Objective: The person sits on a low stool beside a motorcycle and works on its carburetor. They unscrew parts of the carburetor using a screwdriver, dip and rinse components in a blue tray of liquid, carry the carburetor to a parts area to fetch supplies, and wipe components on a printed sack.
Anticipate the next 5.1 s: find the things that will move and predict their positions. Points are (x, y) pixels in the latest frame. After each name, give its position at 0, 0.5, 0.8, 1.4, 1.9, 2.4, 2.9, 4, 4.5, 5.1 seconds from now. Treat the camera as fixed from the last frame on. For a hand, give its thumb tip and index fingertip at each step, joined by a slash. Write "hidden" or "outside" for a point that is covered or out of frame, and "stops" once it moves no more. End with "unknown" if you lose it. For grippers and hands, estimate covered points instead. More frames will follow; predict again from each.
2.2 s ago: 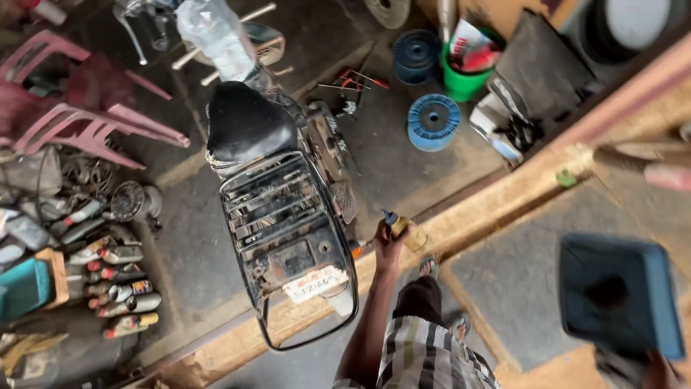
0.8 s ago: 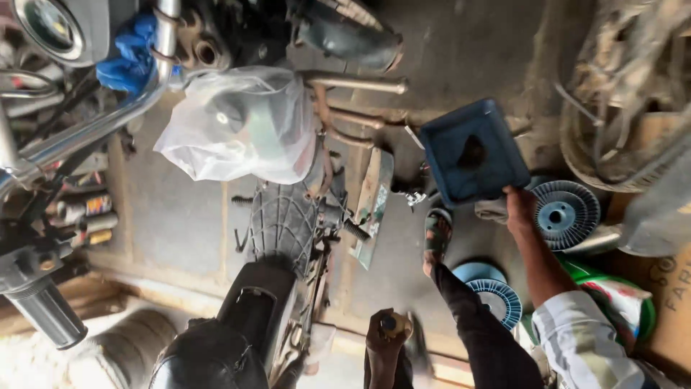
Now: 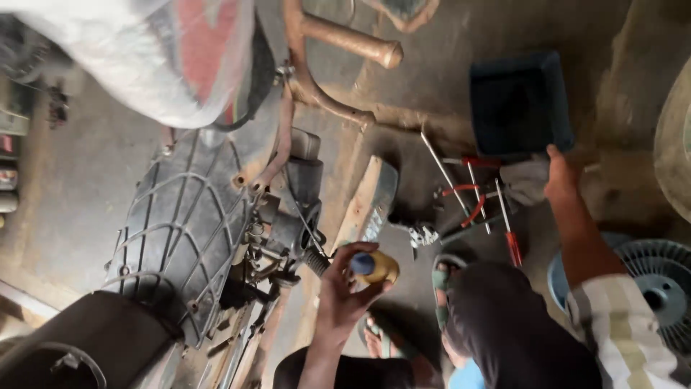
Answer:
blue plastic tray: (520, 105) (503, 103) stops
yellow bottle with blue cap: (375, 267) (349, 295) (373, 293) (395, 265) (443, 242) (446, 244) (481, 256) stops
grey cloth rag: (525, 180) (515, 238) stops
T-wrench with dark green handle: (456, 192) (456, 192) (456, 192) (456, 192) (456, 192) (456, 192) (456, 192) (437, 178) (484, 221) (478, 257)
metal screwdriver bit: hidden hidden hidden hidden (403, 254) (386, 271) (387, 265) (386, 257) (381, 254) (385, 232)
left hand: (393, 283)/(377, 246) (370, 303)/(345, 275) (386, 294)/(370, 272) (391, 259)/(372, 248) (375, 276)/(372, 267) (381, 251)/(377, 243) (375, 249)/(363, 242) (379, 239)/(374, 233) (368, 227)/(365, 219) (371, 206)/(369, 197)
right hand: (553, 145)/(566, 159) (605, 191)/(605, 190) (482, 237)/(491, 228) (403, 296)/(391, 253) (429, 259)/(436, 234) (440, 259)/(446, 229) (474, 261)/(488, 242) (453, 221)/(451, 212) (499, 235)/(503, 241) (536, 280)/(527, 272)

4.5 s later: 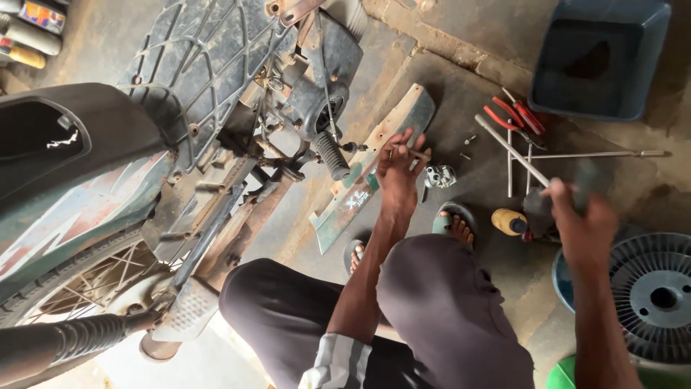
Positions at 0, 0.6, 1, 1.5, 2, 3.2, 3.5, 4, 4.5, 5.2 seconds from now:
T-wrench with dark green handle: (534, 173) (513, 208) (515, 203) (520, 201) (554, 164) (615, 152) (565, 163) (552, 159) (555, 158) (549, 158)
metal screwdriver bit: (419, 155) (428, 138) (428, 134) (443, 128) (494, 64) outside (517, 34) (483, 30) (486, 29) (476, 30)
silver carburetor: (439, 176) (439, 176) (439, 176) (439, 176) (439, 176) (481, 18) outside (417, 6) (419, 5) (413, 7)
left hand: (405, 147)/(404, 138) (414, 128)/(414, 119) (420, 127)/(420, 118) (437, 123)/(435, 115) (451, 193)/(431, 156) (496, 43)/outside outside outside outside outside
right hand: (547, 188)/(548, 199) (572, 243)/(564, 234) (579, 237)/(568, 236) (578, 230)/(564, 226) (620, 223)/(593, 217) (656, 243)/(619, 233) (610, 243)/(583, 228) (600, 245)/(584, 249) (604, 246)/(587, 250) (595, 245)/(589, 266)

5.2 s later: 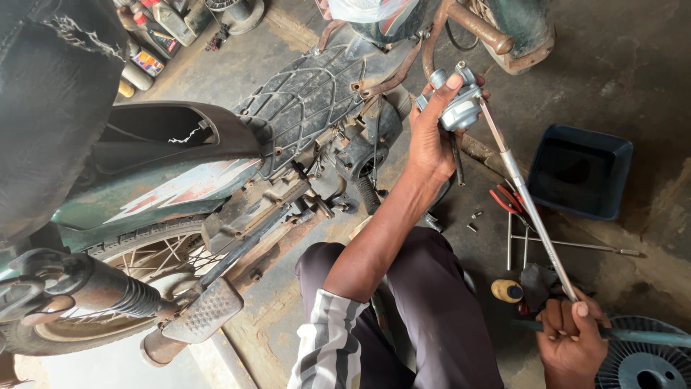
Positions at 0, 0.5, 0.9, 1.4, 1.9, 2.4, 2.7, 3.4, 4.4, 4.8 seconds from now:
T-wrench with dark green handle: (541, 227) (545, 224) (538, 223) (538, 216) (531, 216) (522, 223) (512, 219) (496, 178) (471, 214) (479, 228)
metal screwdriver bit: (491, 123) (496, 121) (489, 118) (477, 117) (461, 111) (457, 127) (477, 137) (489, 91) (448, 169) (469, 171)
silver carburetor: (455, 99) (455, 96) (454, 91) (446, 90) (432, 86) (431, 101) (459, 99) (452, 86) (430, 101) (451, 110)
left hand: (454, 81)/(462, 76) (453, 75)/(448, 78) (460, 79)/(453, 61) (446, 76)/(442, 62) (431, 63)/(434, 60) (440, 79)/(429, 63) (483, 89)/(468, 74) (489, 81)/(461, 61) (457, 102)/(435, 68) (480, 114)/(456, 77)
right hand: (580, 303)/(576, 323) (595, 303)/(571, 302) (587, 298)/(559, 285) (598, 293)/(567, 284) (590, 288)/(557, 277) (563, 288)/(572, 267) (545, 299)/(513, 254) (485, 250)/(488, 228) (471, 270)/(478, 238) (485, 125)/(451, 121)

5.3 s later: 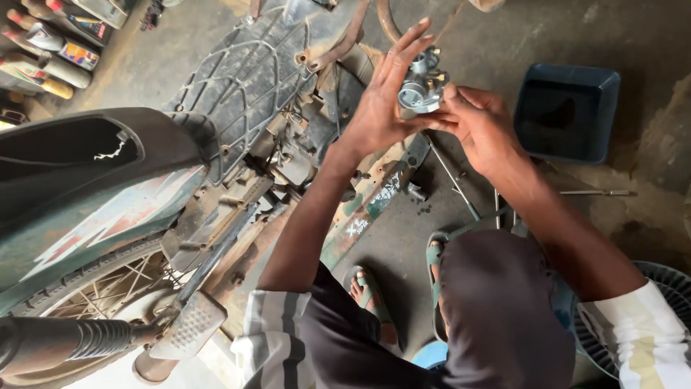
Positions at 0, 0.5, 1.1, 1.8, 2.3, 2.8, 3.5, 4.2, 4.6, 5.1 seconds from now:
silver carburetor: (422, 81) (422, 106) (418, 93) hidden hidden (538, 2) outside outside outside outside
long red-handled screwdriver: (517, 220) (517, 220) (517, 220) (517, 220) (525, 277) (569, 243) (538, 202) (629, 215) outside outside
left hand: (442, 129)/(428, 39) (428, 123)/(441, 65) (416, 108)/(433, 61) unknown
right hand: (453, 91)/(434, 90) (461, 116)/(446, 121) (503, 180)/(509, 172) (519, 197)/(531, 197) (513, 235)/(521, 234) (557, 223)/(555, 221) (489, 184)/(476, 192) (543, 231)/(547, 189) (566, 215)/(570, 168) (569, 222)/(570, 172)

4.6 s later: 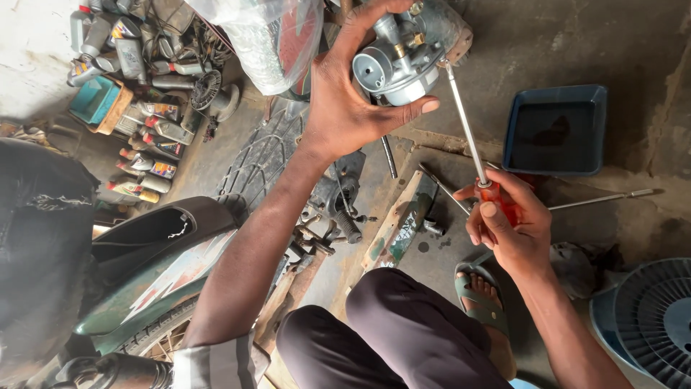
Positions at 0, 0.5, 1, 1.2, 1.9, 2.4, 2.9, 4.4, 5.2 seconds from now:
silver carburetor: (395, 62) (400, 65) (397, 64) (399, 65) (400, 64) (400, 64) (400, 65) (405, 69) (381, 68)
left hand: (433, 107)/(400, 18) (439, 108)/(404, 18) (436, 109)/(401, 18) (437, 111)/(402, 20) (438, 109)/(395, 15) (440, 107)/(394, 10) (436, 107)/(390, 9) (443, 109)/(403, 31) (422, 103)/(377, 22)
right hand: (493, 209)/(488, 172) (493, 214)/(487, 175) (495, 214)/(486, 176) (493, 215)/(485, 177) (509, 205)/(480, 177) (525, 192)/(495, 180) (513, 188)/(480, 191) (497, 186)/(480, 208) (506, 181)/(470, 189)

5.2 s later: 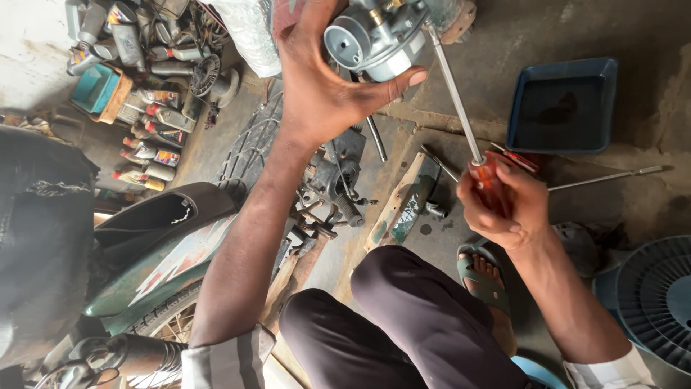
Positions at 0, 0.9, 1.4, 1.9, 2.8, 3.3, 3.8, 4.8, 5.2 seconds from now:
silver carburetor: (375, 38) (367, 49) (373, 56) (395, 63) hidden hidden (399, 75) (416, 85) (413, 82)
long red-handled screwdriver: (475, 149) (462, 152) (469, 156) (472, 157) (482, 153) (485, 146) (532, 146) (516, 91) (505, 83)
left hand: (419, 75)/outside (412, 85)/outside (416, 92)/outside (428, 97)/(388, 21) unknown
right hand: (509, 157)/(472, 167) (492, 163)/(457, 178) (497, 171)/(468, 173) (493, 182)/(472, 166) (492, 187)/(486, 161) (476, 168)/(495, 150) (479, 122)/(480, 124) (470, 73)/(465, 80) (456, 73)/(453, 78)

